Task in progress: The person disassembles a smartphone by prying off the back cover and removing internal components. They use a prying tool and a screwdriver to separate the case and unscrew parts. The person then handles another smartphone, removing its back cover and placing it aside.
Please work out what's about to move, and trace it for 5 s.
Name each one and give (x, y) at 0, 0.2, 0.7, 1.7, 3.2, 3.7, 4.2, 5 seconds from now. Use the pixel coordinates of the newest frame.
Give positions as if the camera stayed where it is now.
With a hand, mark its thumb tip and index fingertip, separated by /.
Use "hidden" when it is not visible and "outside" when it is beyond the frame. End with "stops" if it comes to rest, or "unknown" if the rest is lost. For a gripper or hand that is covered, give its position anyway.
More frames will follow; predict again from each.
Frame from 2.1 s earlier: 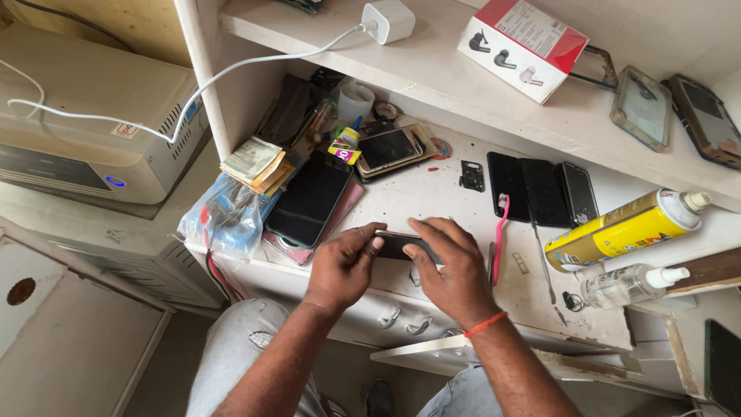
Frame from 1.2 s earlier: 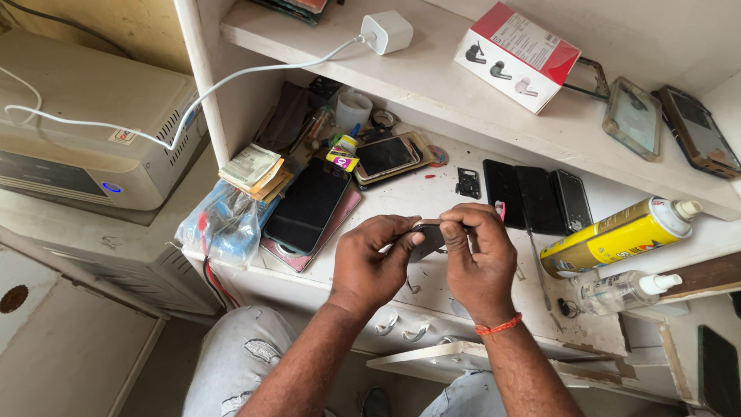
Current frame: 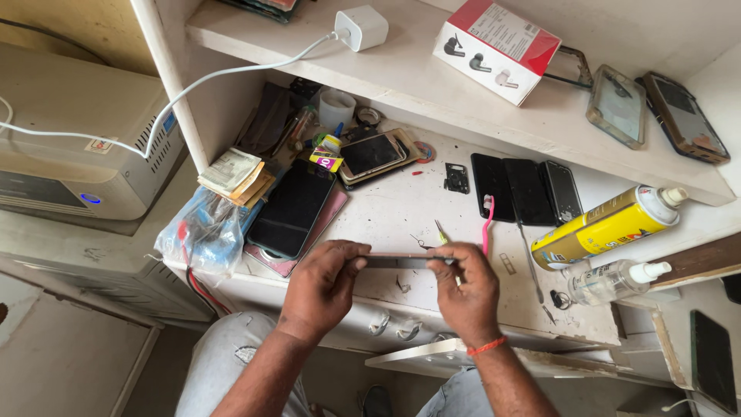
thin metal strip: hidden hidden hidden hidden (441, 249) (443, 245) (447, 243) (455, 240)
left hand: (365, 259)/(367, 250) (363, 258)/(369, 254) (354, 245)/(353, 243) (368, 232)/(355, 232) (374, 233)/(362, 232) stops
right hand: (429, 260)/(438, 250) (428, 268)/(439, 260) (431, 276)/(444, 252) (478, 263)/(476, 252) (451, 256)/(449, 245) (451, 253)/(450, 236) (458, 243)/(463, 236) (464, 244)/(473, 228)

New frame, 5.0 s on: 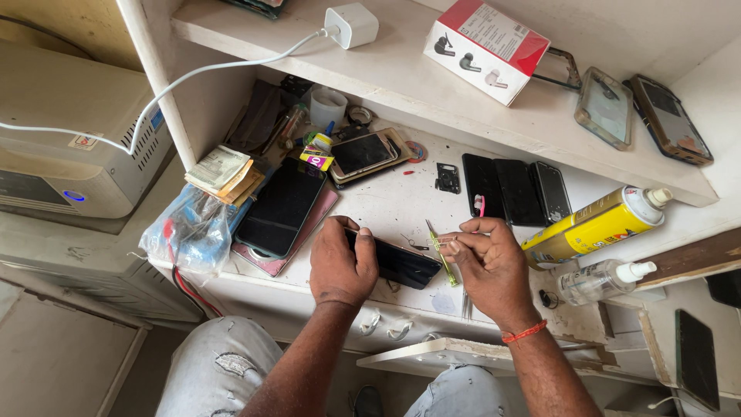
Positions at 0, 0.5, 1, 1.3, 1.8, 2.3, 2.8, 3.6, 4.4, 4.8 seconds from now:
black smartphone: (394, 262) (394, 261) (394, 261) (394, 261) (393, 263) (396, 263) (392, 261) (392, 262) (399, 254) (402, 249)
thin metal strip: (446, 240) (441, 242) (441, 246) (439, 250) (426, 250) hidden hidden hidden hidden hidden
left hand: (365, 233)/(353, 231) (364, 232)/(353, 230) (364, 233)/(354, 229) (364, 232)/(353, 230) (363, 233)/(351, 230) (364, 234)/(352, 230) (364, 232)/(352, 230) (362, 232)/(350, 229) (386, 260)/(370, 249) (393, 250)/(384, 243)
right hand: (455, 244)/(464, 228) (454, 246)/(450, 238) (450, 248)/(448, 242) (444, 251)/(444, 243) (437, 256)/(435, 246) (419, 278)/(432, 246) (418, 280)/(426, 253) (419, 276)/(426, 254) (439, 258)/(442, 248) (439, 249)/(445, 239)

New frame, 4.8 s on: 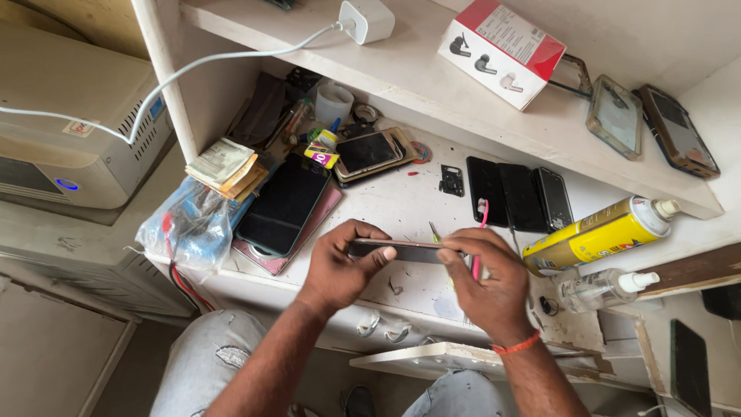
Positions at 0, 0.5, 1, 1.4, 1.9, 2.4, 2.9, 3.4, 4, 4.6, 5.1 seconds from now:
black smartphone: (404, 251) (399, 254) (399, 254) (396, 253) (401, 255) (406, 262) (404, 262) (400, 264) (401, 257) (397, 257) (390, 257)
left hand: (394, 251)/(385, 244) (382, 256)/(375, 246) (380, 256)/(374, 244) (376, 253)/(369, 240) (384, 257)/(377, 246) (391, 260)/(380, 254) (392, 261)/(382, 254) (392, 264)/(384, 254) (392, 253)/(382, 249) (389, 251)/(380, 246) (383, 252)/(374, 248)
right hand: (442, 253)/(448, 243) (416, 260)/(430, 247) (435, 259)/(440, 240) (446, 259)/(444, 243) (451, 257)/(452, 250) (446, 269)/(448, 260) (430, 265)/(436, 260) (437, 264)/(434, 260) (426, 257)/(429, 253) (415, 255)/(421, 249) (413, 254)/(412, 250)

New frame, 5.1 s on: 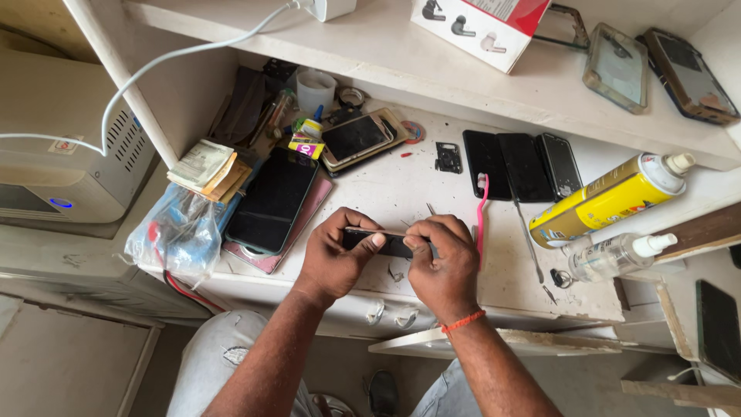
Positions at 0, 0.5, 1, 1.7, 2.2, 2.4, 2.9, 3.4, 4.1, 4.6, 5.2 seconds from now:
black smartphone: (391, 243) (384, 244) (394, 217) (404, 221) (409, 226) (406, 229) (413, 229) (406, 247) (399, 243) (388, 241) (396, 223)
left hand: (384, 238)/(374, 236) (367, 239)/(357, 221) (406, 211)/(395, 205) (392, 210)/(392, 194) (396, 219)/(396, 201) (385, 233)/(385, 219) (381, 229)/(385, 224) (376, 241)/(375, 232) (375, 240)/(377, 227) (368, 238)/(372, 228) (372, 239)/(369, 227)
right hand: (414, 237)/(412, 234) (407, 240)/(400, 232) (408, 216)/(410, 207) (426, 210)/(428, 197) (419, 218)/(426, 199) (414, 217)/(417, 202) (444, 219)/(448, 208) (441, 247)/(452, 226) (419, 243)/(418, 228) (407, 234)/(402, 228) (401, 226)/(406, 203)

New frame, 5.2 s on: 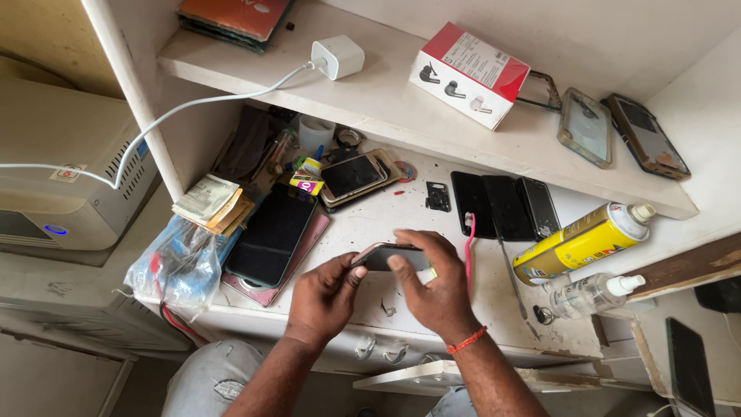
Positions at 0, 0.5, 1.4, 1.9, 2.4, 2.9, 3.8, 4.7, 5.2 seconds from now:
black smartphone: (388, 257) (384, 241) (410, 254) (412, 260) (399, 262) (396, 273) (383, 269) (370, 268) (390, 250)
left hand: (364, 272)/(361, 260) (373, 272)/(365, 249) (370, 267)/(367, 254) (371, 272)/(367, 261) (355, 257)/(350, 242) (356, 260)/(354, 244) (344, 260)/(349, 244) (335, 269)/(351, 246) (351, 259)/(348, 241)
right hand: (393, 261)/(398, 239) (400, 230)/(405, 216) (446, 243)/(453, 231) (438, 253)/(452, 236) (432, 261)/(434, 247) (419, 277)/(426, 270) (410, 272)/(406, 258) (385, 268)/(391, 260) (404, 247)/(410, 244)

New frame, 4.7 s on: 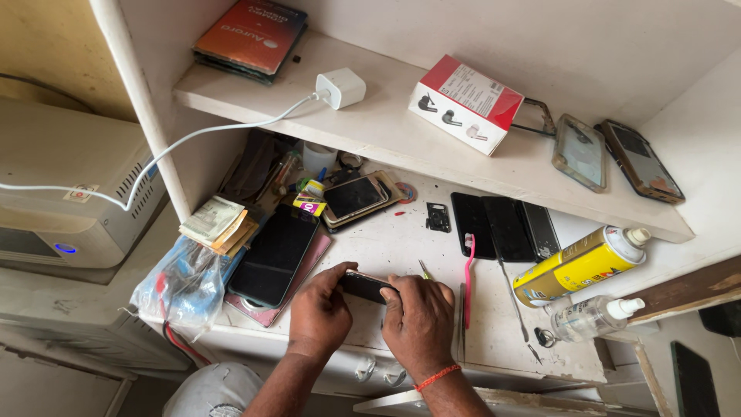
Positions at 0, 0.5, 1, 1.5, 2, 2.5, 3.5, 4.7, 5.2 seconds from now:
black smartphone: (370, 287) (391, 270) (378, 270) (390, 264) (410, 255) (506, 239) (475, 229) (466, 224) (466, 224)
pink toothbrush: (468, 278) (468, 278) (468, 278) (468, 278) (468, 278) (468, 278) (453, 270) (450, 277) (450, 277)
black phone back cover: (509, 229) (509, 229) (509, 229) (509, 229) (509, 229) (509, 229) (509, 229) (521, 213) (514, 213)
left hand: (336, 288)/(352, 265) (352, 279)/(349, 260) (352, 281)/(354, 276) (339, 265)/(349, 271) (397, 295)/(391, 304) (356, 304)/(342, 313) (353, 313)/(342, 316) (344, 314)/(333, 316) (343, 315)/(332, 319)
right hand: (386, 288)/(392, 280) (405, 267)/(411, 264) (386, 289)/(400, 253) (438, 262)/(432, 255) (411, 288)/(401, 280) (513, 262)/(501, 254) (472, 268)/(478, 255) (509, 224)/(510, 225) (519, 215)/(514, 219)

